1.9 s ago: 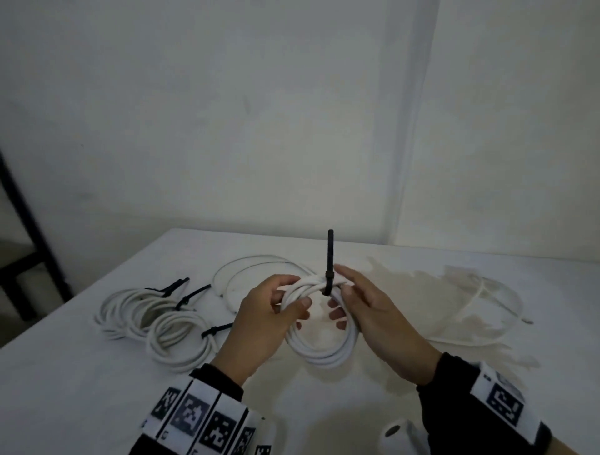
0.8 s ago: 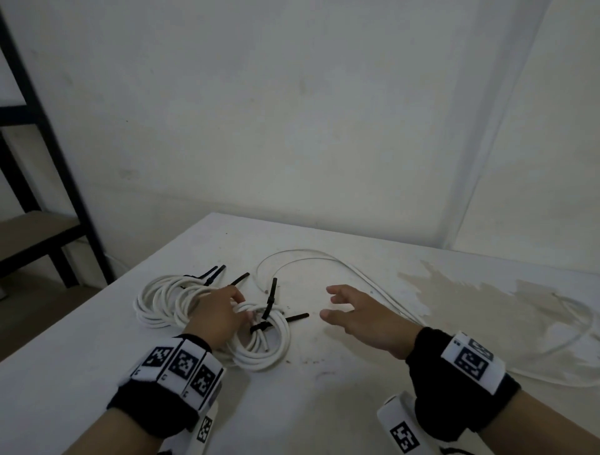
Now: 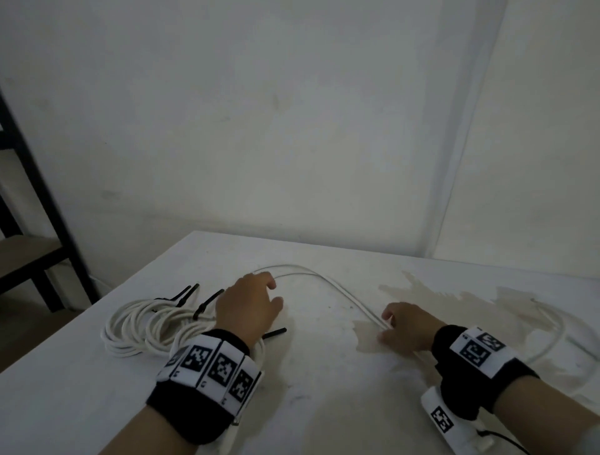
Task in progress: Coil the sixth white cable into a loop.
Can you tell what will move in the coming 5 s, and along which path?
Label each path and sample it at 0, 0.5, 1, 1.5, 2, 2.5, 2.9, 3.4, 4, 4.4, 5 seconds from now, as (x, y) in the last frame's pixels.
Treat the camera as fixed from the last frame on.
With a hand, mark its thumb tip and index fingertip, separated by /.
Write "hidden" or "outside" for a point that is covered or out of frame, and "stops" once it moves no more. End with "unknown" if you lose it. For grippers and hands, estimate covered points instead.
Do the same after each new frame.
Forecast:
white cable: (386, 325) (442, 255) (465, 291) (526, 207) outside outside hidden hidden hidden hidden hidden
left hand: (281, 291)/(274, 280) (344, 282)/(339, 261) (352, 302)/(352, 299) (406, 231)/(404, 234) (356, 236)/(347, 251) (394, 215)/(410, 212) (441, 271)/(474, 299) (479, 267)/(490, 300) (462, 272)/(463, 283) (443, 271)/(429, 291) (408, 281)/(433, 286)
right hand: (377, 330)/(384, 317) (416, 273)/(412, 273) (433, 309)/(422, 308) (444, 248)/(437, 266) outside/(585, 238) (510, 316)/(507, 305) (494, 281)/(493, 295) (512, 256)/(504, 275) (486, 271)/(493, 303) (493, 267)/(469, 279) (487, 265)/(490, 291)

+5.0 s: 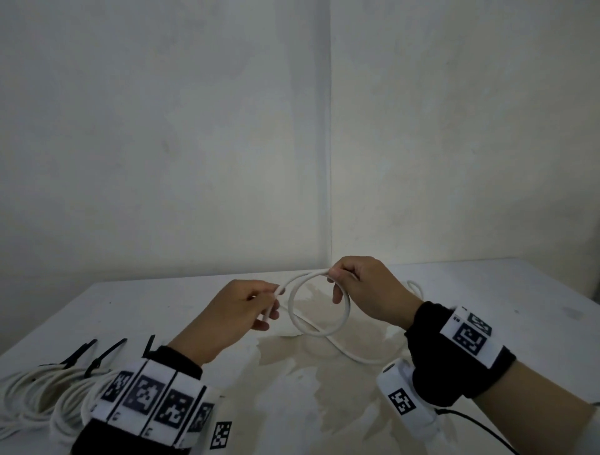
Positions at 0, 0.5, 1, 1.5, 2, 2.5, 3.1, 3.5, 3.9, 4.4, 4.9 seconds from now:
white cable: (318, 304) (323, 302) (315, 305) (327, 309) (259, 279) (255, 275) (276, 277) (310, 314) (307, 316) (265, 269) (279, 254)
left hand: (270, 291)/(288, 291) (314, 304)/(292, 293) (284, 293)/(284, 291) (306, 285)/(305, 316) (230, 257)/(234, 281) (228, 251)/(233, 274) (259, 250)/(267, 276) (301, 280)/(301, 307) (300, 276)/(294, 305) (228, 241)/(236, 261) (254, 233)/(267, 254)
right hand: (328, 266)/(328, 286) (332, 259)/(332, 280) (330, 269)/(329, 290) (340, 269)/(337, 288) (363, 269)/(364, 277) (335, 312)/(344, 319) (293, 302)/(306, 313) (299, 291)/(311, 289) (311, 271)/(316, 275) (337, 279)/(325, 274) (334, 308)/(330, 306)

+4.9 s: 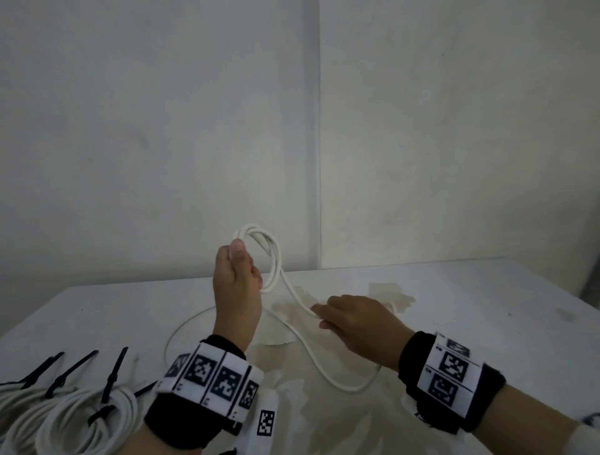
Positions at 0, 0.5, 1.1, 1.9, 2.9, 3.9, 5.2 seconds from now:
white cable: (261, 260) (311, 286) (305, 317) (305, 300) (301, 305) (305, 327) (350, 336)
left hand: (233, 238)/(247, 261) (295, 284)/(305, 308) (297, 271)/(289, 302) (284, 262)/(285, 293) (277, 268)/(273, 302) (285, 270)/(306, 302) (329, 287)/(332, 321)
right hand: (321, 318)/(317, 314) (299, 329)/(307, 327) (339, 262)/(331, 264) (312, 291)/(312, 297) (309, 325)/(314, 280) (314, 294)/(306, 291) (356, 288)/(333, 294)

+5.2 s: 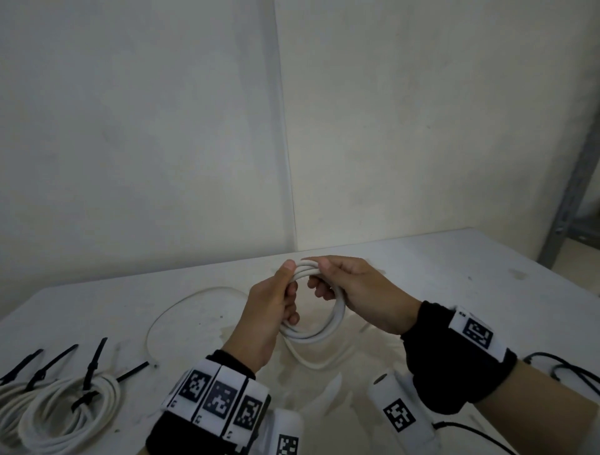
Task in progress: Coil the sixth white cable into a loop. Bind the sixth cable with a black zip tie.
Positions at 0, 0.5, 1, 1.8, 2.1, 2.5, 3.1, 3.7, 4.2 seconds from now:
white cable: (312, 302) (354, 307) (403, 317) (395, 297) (377, 280) (360, 290) (325, 295) (318, 303) (314, 306)
black zip tie: (567, 371) (567, 371) (540, 345) (515, 322) (445, 310) (378, 295) (320, 274) (314, 285) (307, 291)
left hand: (292, 260)/(294, 290) (338, 264)/(347, 297) (388, 277)/(391, 301) (376, 259)/(386, 287) (348, 245)/(367, 270) (340, 255)/(361, 260) (292, 258)/(307, 267) (290, 256)/(314, 264) (284, 260)/(308, 268)
right hand: (316, 259)/(296, 266) (360, 267)/(339, 265) (451, 274)/(432, 275) (499, 302)/(493, 300) (408, 290)/(401, 276) (360, 278)/(386, 265) (319, 284)/(305, 285) (309, 283)/(311, 302) (302, 287)/(309, 305)

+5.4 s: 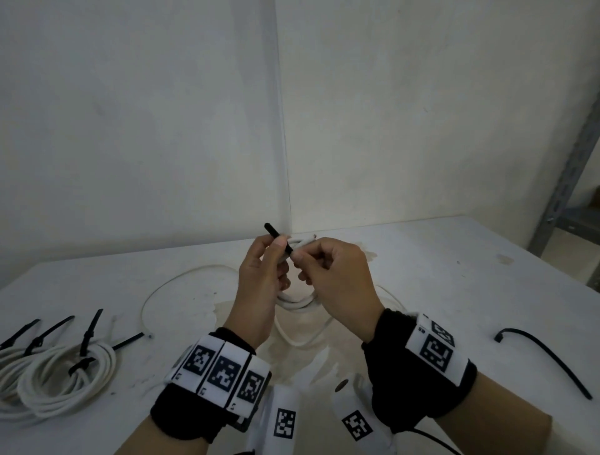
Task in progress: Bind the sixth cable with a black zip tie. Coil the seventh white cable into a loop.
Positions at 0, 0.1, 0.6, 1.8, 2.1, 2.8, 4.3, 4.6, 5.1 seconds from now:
white cable: (297, 276) (295, 277) (309, 293) (284, 307) (234, 302) (113, 360) hidden hidden hidden
black zip tie: (280, 241) (280, 244) (307, 252) (280, 233) (246, 233) (130, 301) hidden hidden hidden
white cable: (292, 342) (292, 342) (292, 342) (292, 342) (292, 342) (292, 342) (213, 223) (237, 192) (262, 175)
left hand: (282, 237)/(293, 242) (278, 237)/(290, 241) (303, 250)/(316, 256) (285, 255)/(285, 268) (226, 278)/(239, 280) (110, 331)/(110, 323) (185, 265)/(175, 243) (219, 243)/(202, 230) (214, 229)/(212, 247)
right hand: (291, 251)/(291, 259) (289, 258)/(292, 265) (307, 218)/(304, 237) (282, 245)/(280, 269) (257, 239)/(247, 270) (147, 322)/(153, 331) (278, 239)/(275, 241) (294, 203)/(285, 204) (344, 171)/(340, 172)

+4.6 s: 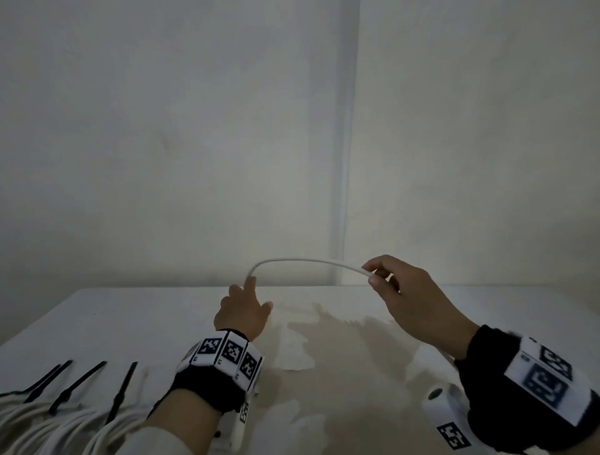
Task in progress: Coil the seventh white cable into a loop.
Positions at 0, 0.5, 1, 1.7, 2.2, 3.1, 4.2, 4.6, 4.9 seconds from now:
white cable: (314, 261) (349, 245) (315, 245) (317, 356) (331, 380) (318, 387) (365, 408) (366, 425) (367, 424)
left hand: (269, 298)/(251, 279) (269, 286)/(265, 308) (254, 253)/(274, 244) (304, 308)/(306, 346) (305, 302)/(307, 332) (285, 302)/(300, 334) (311, 307)/(336, 339) (333, 315)/(340, 350) (312, 310)/(331, 347)
right hand: (370, 271)/(360, 272) (432, 237)/(427, 238) (373, 310)/(348, 297) (322, 312)/(320, 319) (307, 312)/(320, 326) (307, 297)/(306, 316) (349, 299)/(340, 320) (345, 309)/(342, 334) (347, 305)/(349, 330)

